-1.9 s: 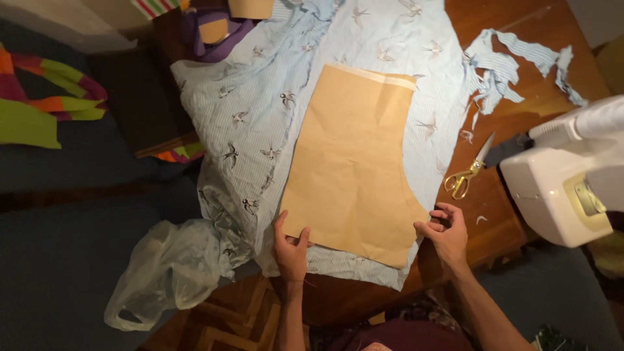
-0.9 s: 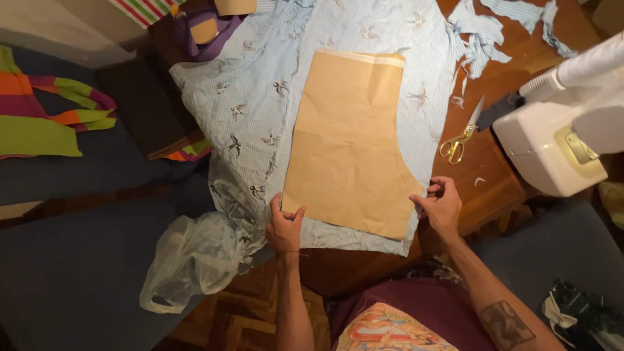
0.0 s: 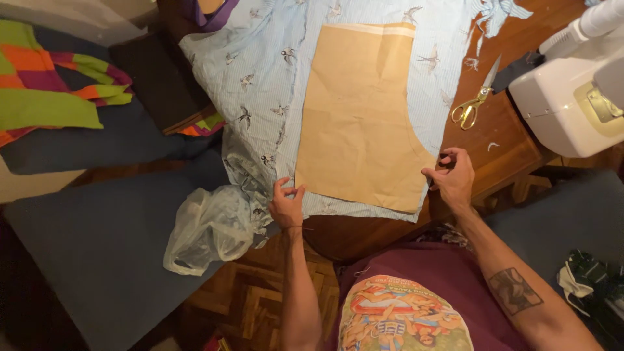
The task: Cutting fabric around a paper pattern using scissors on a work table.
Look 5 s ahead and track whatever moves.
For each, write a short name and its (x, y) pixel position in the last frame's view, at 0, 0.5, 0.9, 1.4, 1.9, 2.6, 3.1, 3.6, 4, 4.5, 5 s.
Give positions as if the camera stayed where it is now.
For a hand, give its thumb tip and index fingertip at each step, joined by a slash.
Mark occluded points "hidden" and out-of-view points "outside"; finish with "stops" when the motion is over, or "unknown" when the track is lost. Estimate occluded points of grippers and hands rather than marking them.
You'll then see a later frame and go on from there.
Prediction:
left hand: (305, 185)/(290, 180) (305, 184)/(288, 178) (311, 179)/(295, 172) (378, 159)/(365, 123) (377, 165)/(364, 122) (377, 166)/(364, 123) (371, 166)/(359, 124) (371, 163)/(359, 121) (370, 166)/(358, 122) (371, 165)/(357, 123) (362, 188)/(335, 153)
right hand: (424, 167)/(447, 153) (427, 166)/(446, 154) (422, 169)/(440, 152) (388, 188)/(389, 160) (387, 169)/(385, 149) (373, 92)/(363, 45) (317, 96)/(309, 65) (320, 44)/(316, 10) (332, 90)/(328, 56) (341, 96)/(348, 62) (341, 99)/(348, 64)

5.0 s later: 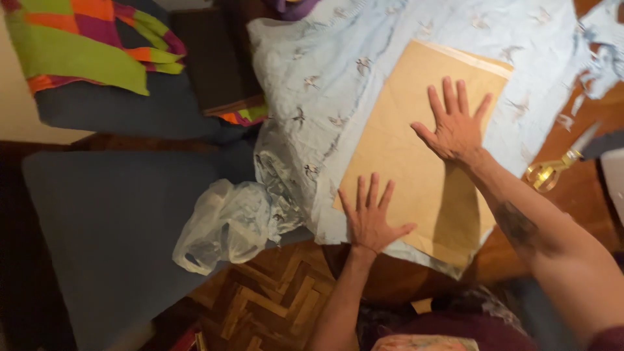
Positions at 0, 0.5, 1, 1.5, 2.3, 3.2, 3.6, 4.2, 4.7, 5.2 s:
gold-handled scissors: (564, 162) (564, 162) (564, 162) (564, 162) (564, 162) (564, 162) (564, 162) (564, 162) (569, 166) (551, 184)
left hand: (413, 229)/(393, 183) (426, 230)/(404, 190) (454, 275)/(459, 235) (447, 261)/(459, 255) (440, 262)/(454, 254) (468, 251)/(469, 205) (459, 251)/(463, 193) (459, 249)/(462, 192) stops
right hand: (414, 126)/(430, 90) (490, 138)/(501, 116) (484, 230)/(493, 227) (487, 221)/(496, 221) (487, 222)/(493, 224) (490, 223)/(505, 228) (480, 232)/(493, 227) (455, 264)/(464, 239) (536, 199)/(542, 180) (551, 214)/(567, 213)

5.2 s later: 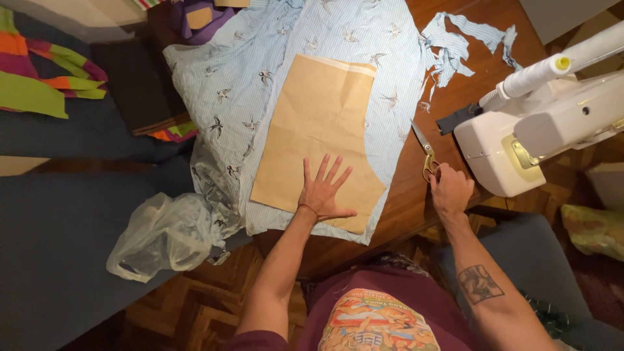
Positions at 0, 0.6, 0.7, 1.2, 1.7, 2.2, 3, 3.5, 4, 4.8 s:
gold-handled scissors: (428, 154) (425, 196) (415, 202) (420, 213) (416, 208) (414, 204) (411, 203) (410, 201) stops
left hand: (356, 215)/(351, 169) (354, 202)/(350, 168) (354, 202)/(351, 168) (362, 199)/(352, 167) (364, 198)/(355, 163) stops
right hand: (430, 177)/(439, 175) (412, 210)/(415, 201) (409, 222)/(406, 217) (423, 219)/(420, 235) (428, 217)/(433, 231) (424, 216)/(428, 223) (422, 217)/(427, 226) (419, 216)/(423, 223) (417, 216)/(423, 224) (412, 214)/(418, 221)

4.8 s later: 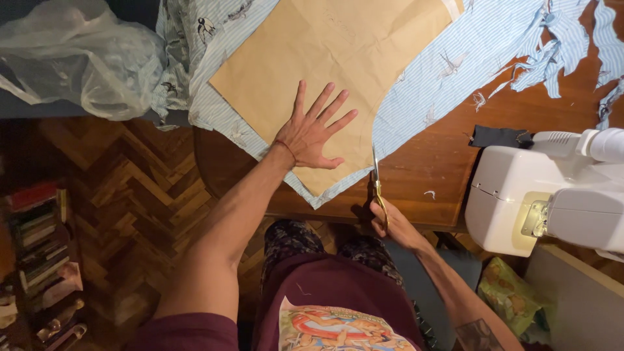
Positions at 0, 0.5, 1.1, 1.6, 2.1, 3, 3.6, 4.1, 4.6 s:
gold-handled scissors: (377, 187) (374, 185) (373, 179) (371, 172) (370, 170) (369, 160) (368, 156) (368, 151) (369, 146)
right hand: (372, 205)/(373, 215) (370, 202)/(370, 212) (366, 195)/(366, 206) (366, 187)/(364, 202) (366, 184)/(365, 198) (365, 170)/(356, 183) (363, 167)/(351, 176) (363, 160)/(350, 172) (360, 154)/(350, 167)

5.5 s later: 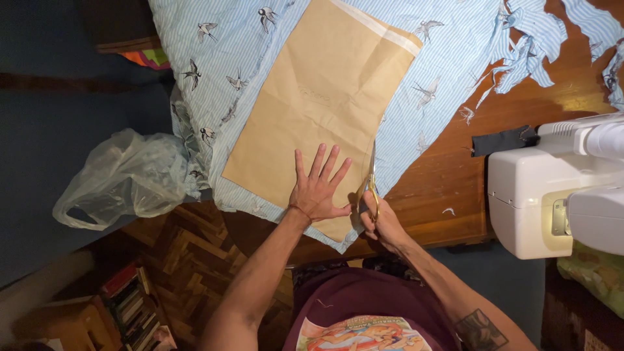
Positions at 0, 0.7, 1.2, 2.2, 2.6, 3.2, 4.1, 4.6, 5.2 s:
gold-handled scissors: (371, 181) (371, 181) (367, 178) (368, 169) (368, 166) (368, 158) (370, 146) (373, 136) (376, 130)
right hand: (368, 188)/(359, 205) (366, 186)/(354, 197) (358, 185)/(353, 198) (361, 176)/(351, 189) (359, 174)/(350, 185) (360, 165)/(351, 179) (360, 153)/(350, 168) (366, 143)/(353, 159) (371, 134)/(358, 150)

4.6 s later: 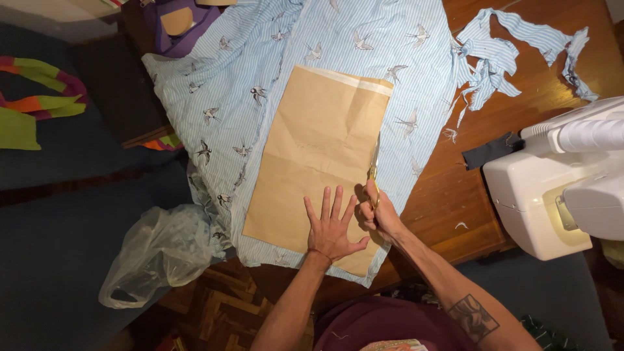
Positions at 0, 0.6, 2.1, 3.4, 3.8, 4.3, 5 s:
gold-handled scissors: (373, 172) (375, 166) (379, 143) (386, 122) (387, 117) (389, 109) (381, 211)
right hand: (369, 179)/(361, 195) (371, 170)/(363, 186) (372, 147)/(365, 163) (378, 121)/(381, 151) (377, 115)/(384, 146) (383, 109)/(382, 135) (357, 218)/(359, 227)

